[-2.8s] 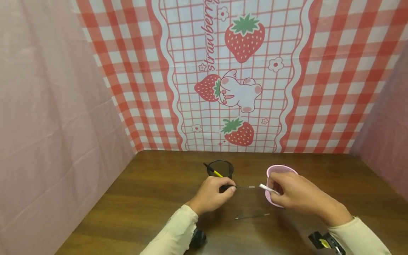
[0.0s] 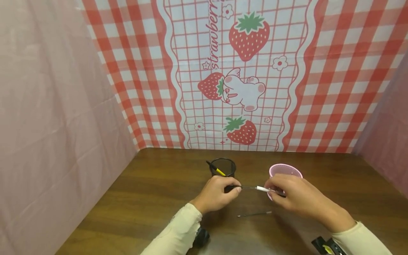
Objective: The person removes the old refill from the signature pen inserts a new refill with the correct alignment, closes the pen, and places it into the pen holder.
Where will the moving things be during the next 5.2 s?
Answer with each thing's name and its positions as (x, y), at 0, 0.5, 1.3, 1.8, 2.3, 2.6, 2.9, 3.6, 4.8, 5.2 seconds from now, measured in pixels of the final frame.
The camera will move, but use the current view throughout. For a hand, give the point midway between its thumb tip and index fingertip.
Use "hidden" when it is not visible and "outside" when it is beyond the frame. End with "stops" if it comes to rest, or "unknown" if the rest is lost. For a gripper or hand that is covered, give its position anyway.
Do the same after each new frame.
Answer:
white pen barrel: (268, 190) (267, 190) (264, 190) (263, 190) (262, 191) (260, 191) stops

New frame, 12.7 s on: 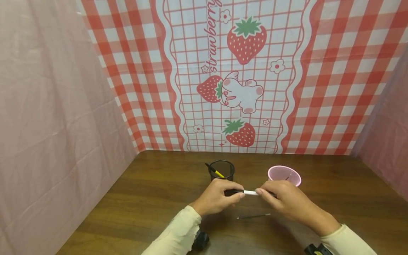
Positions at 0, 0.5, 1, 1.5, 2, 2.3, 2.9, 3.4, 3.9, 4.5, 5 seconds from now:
right hand: (260, 194) (260, 192) (264, 192) (262, 190) (264, 190) (265, 188) (262, 186) (262, 192) stops

